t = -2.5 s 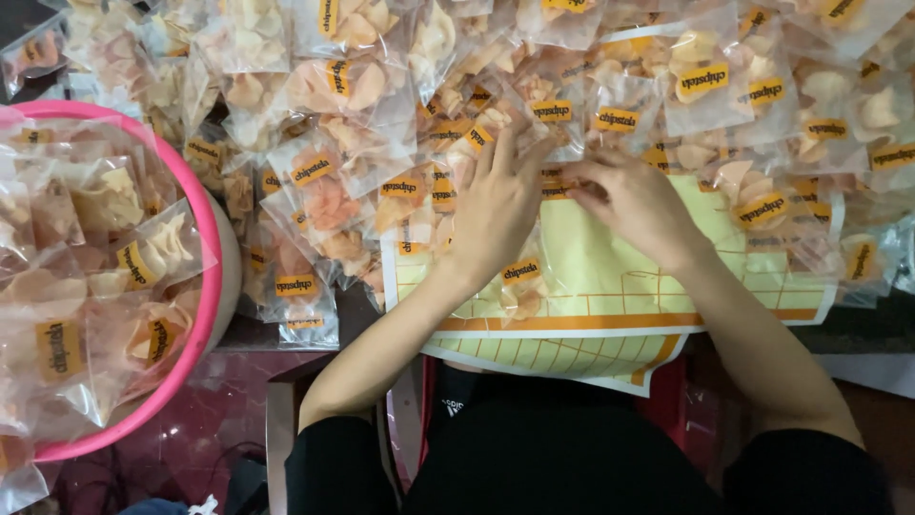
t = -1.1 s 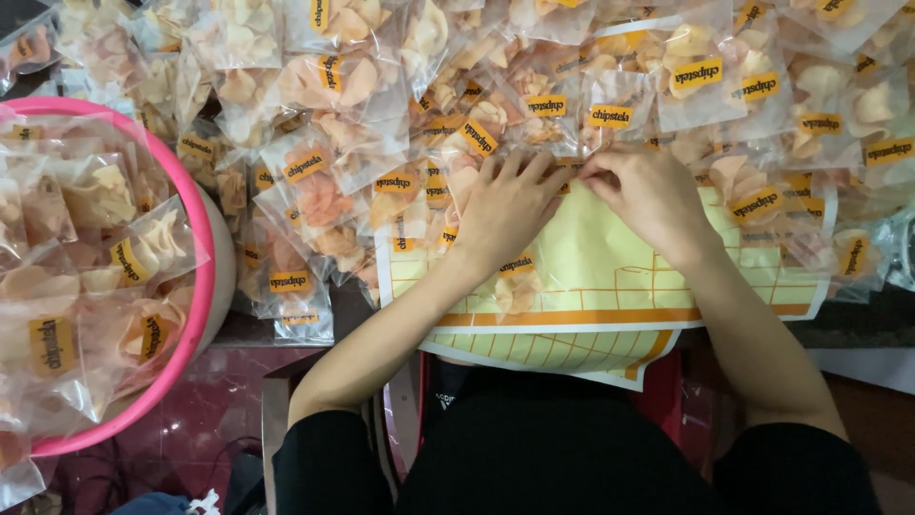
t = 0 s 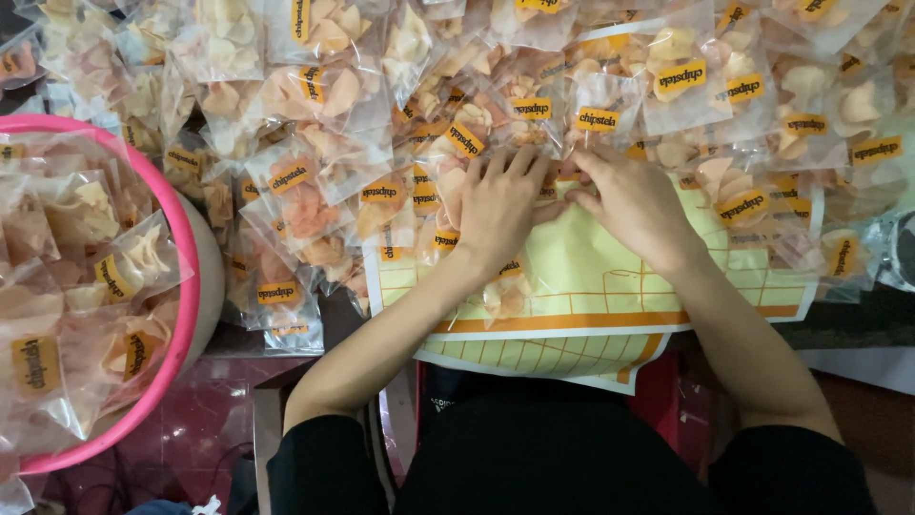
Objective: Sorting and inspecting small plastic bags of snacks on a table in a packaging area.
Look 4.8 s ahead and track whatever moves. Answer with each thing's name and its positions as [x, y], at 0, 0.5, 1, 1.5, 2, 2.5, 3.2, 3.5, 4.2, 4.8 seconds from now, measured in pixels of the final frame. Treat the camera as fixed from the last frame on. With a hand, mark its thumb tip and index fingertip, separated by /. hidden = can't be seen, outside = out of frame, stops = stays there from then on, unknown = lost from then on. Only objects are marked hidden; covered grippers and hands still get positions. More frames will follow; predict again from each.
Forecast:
left hand: [560, 206]/[540, 173] [551, 187]/[540, 170] [548, 200]/[549, 172] stops
right hand: [571, 197]/[572, 168] [571, 199]/[573, 174] [566, 203]/[565, 194] [568, 206]/[563, 190] [565, 205]/[564, 182] [568, 200]/[568, 185] [570, 198]/[568, 181] [568, 200]/[565, 184] [566, 203]/[564, 189] [562, 199]/[563, 181]

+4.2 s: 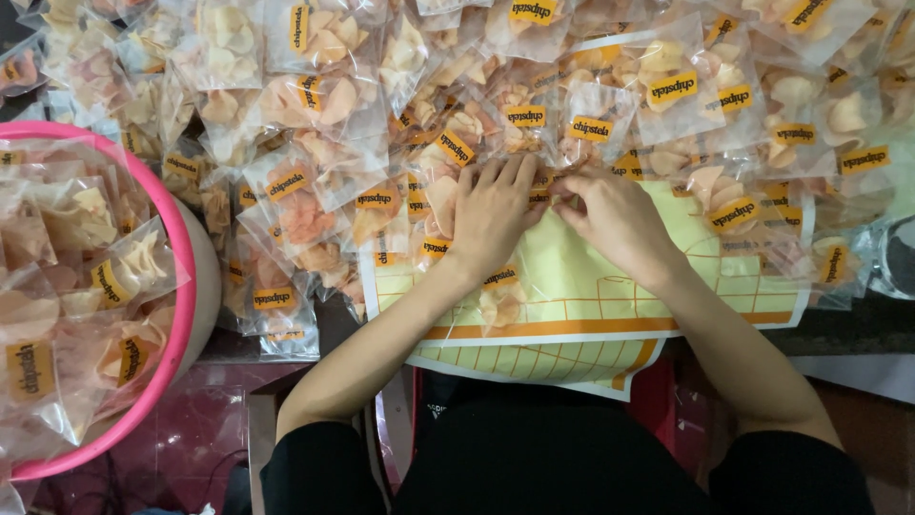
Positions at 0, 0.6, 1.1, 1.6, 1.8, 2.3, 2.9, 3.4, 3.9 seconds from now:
yellow chipstela sticker: [543, 189] [543, 189] [543, 189] [543, 189] [543, 189] [542, 182] [530, 190] [534, 217] [538, 208]
left hand: [542, 206]/[530, 178] [543, 208]/[529, 173] [541, 207]/[528, 173] [541, 210]/[530, 176] [540, 210]/[532, 182] [540, 206]/[532, 196] [554, 190]/[550, 172] [542, 189]/[546, 183] [533, 185]/[553, 170]
right hand: [559, 211]/[557, 197] [555, 207]/[556, 189] [550, 194]/[557, 187] [547, 197]/[559, 187] [549, 198]/[558, 190] [551, 192]/[554, 188] [546, 185]/[555, 162] [549, 185]/[551, 186] [551, 189]/[567, 175]

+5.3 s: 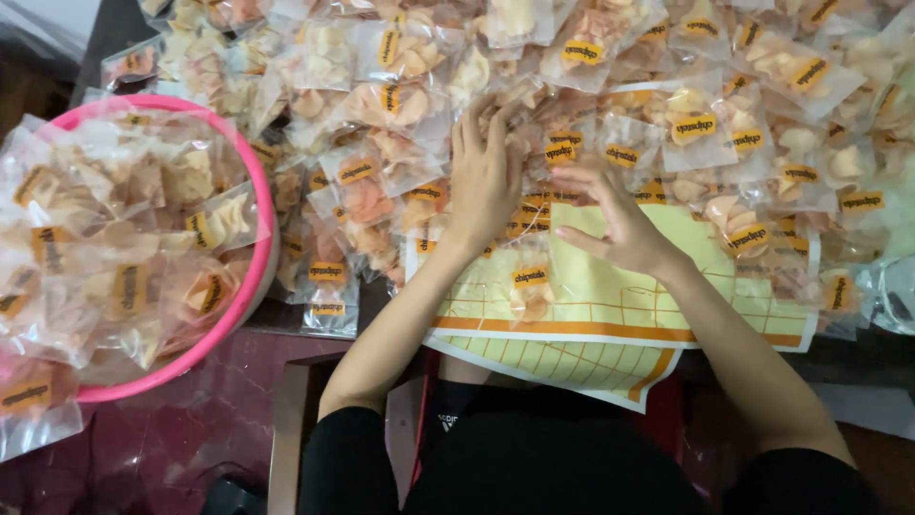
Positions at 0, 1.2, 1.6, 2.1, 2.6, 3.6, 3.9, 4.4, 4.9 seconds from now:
yellow chipstela sticker: hidden [641, 83] [654, 87] [586, 114] [629, 107] [618, 110] [621, 107] [637, 103] [689, 103]
clear bag of pale chips: hidden hidden hidden hidden hidden hidden [564, 77] [570, 83] [591, 113]
labelled clear bag of orange chips: hidden [572, 151] [562, 167] [563, 188] stops
left hand: [503, 144]/[519, 109] [550, 167]/[547, 128] [523, 169]/[534, 118] [520, 146]/[496, 101] [536, 151]/[537, 111] [500, 144]/[543, 122] [550, 141]/[572, 106] [556, 129]/[566, 90] [546, 148]/[534, 115]
right hand: [560, 231]/[556, 176] [607, 146]/[690, 81] [596, 155]/[680, 92] [557, 181]/[590, 131] [576, 176]/[659, 117] [585, 167]/[629, 112] [585, 163]/[624, 111] [591, 163]/[640, 109] [641, 146]/[737, 111]

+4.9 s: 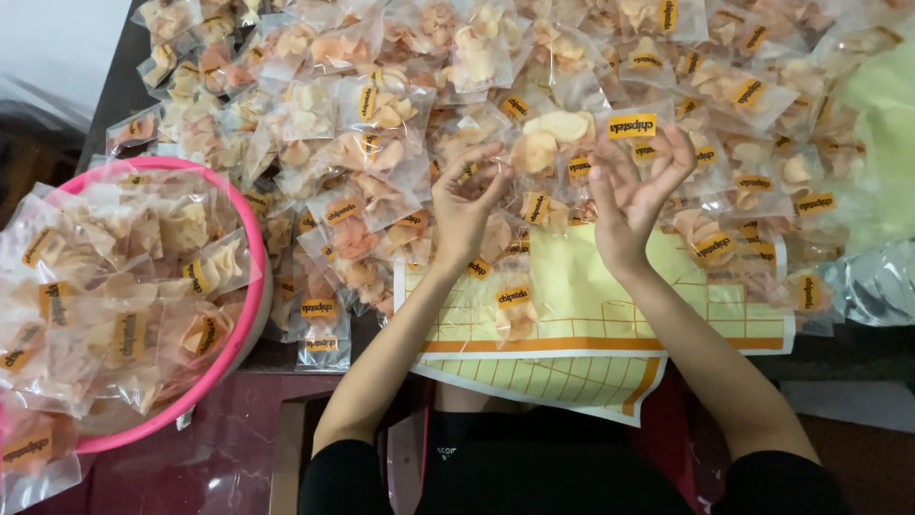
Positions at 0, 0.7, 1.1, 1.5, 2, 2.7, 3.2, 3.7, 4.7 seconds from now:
yellow chipstela sticker: [632, 126] [599, 141] [596, 145] [614, 151] [626, 163] [580, 199] [572, 192] [544, 200] [544, 200]
clear bag of pale chips: [550, 140] [554, 187] [550, 191] [555, 191] [556, 195] [554, 196] [552, 197] [545, 195] [543, 192]
left hand: [513, 174]/[499, 146] [560, 224]/[551, 194] [563, 221]/[541, 216] [562, 226]/[541, 221] [559, 227]/[546, 203] [554, 220]/[545, 211] [553, 219]/[545, 202] [555, 218]/[543, 195] [554, 210]/[537, 179]
right hand: [597, 166]/[672, 129] [573, 172]/[648, 133] [573, 176]/[641, 139] [601, 167]/[661, 142] [614, 171]/[677, 158] [572, 193]/[629, 170] [573, 185]/[573, 187] [551, 200]/[555, 188] [555, 195]/[562, 175]

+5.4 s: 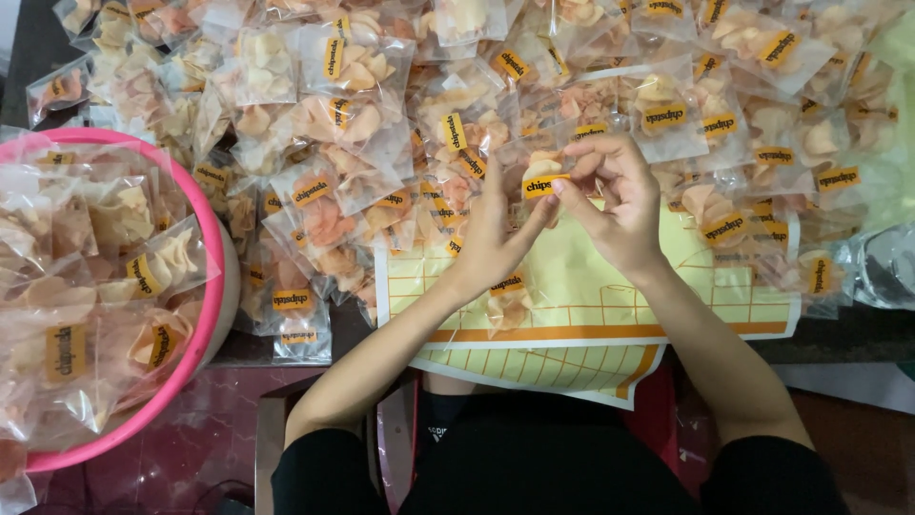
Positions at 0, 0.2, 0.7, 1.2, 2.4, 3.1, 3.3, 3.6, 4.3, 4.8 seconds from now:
left hand: [560, 201]/[538, 159] [560, 199]/[537, 158] [541, 192]/[539, 159] [536, 190]/[538, 169] [536, 190]/[535, 175] [528, 195]/[532, 176] [531, 194]/[535, 175] [544, 199]/[539, 169] [538, 193]/[535, 168] [552, 196]/[543, 171]
right hand: [557, 178]/[572, 149] [559, 177]/[577, 145] [559, 176]/[579, 146] [558, 175]/[578, 147] [558, 176]/[584, 145] [560, 179]/[585, 146] [562, 181]/[587, 145] [561, 181]/[589, 139] [551, 190]/[547, 162] [556, 185]/[554, 165]

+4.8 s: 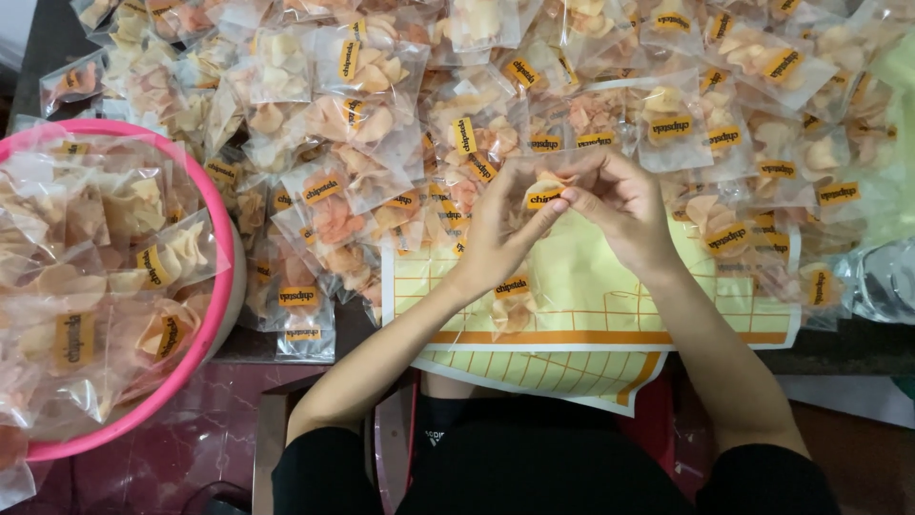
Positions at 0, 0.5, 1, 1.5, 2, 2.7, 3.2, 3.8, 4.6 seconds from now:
left hand: [562, 199]/[555, 174] [557, 188]/[563, 171] [544, 189]/[555, 174] [543, 187]/[558, 168] [545, 195]/[553, 169] [553, 193]/[558, 162] [538, 188]/[552, 165] [556, 196]/[564, 159] [557, 201]/[565, 160]

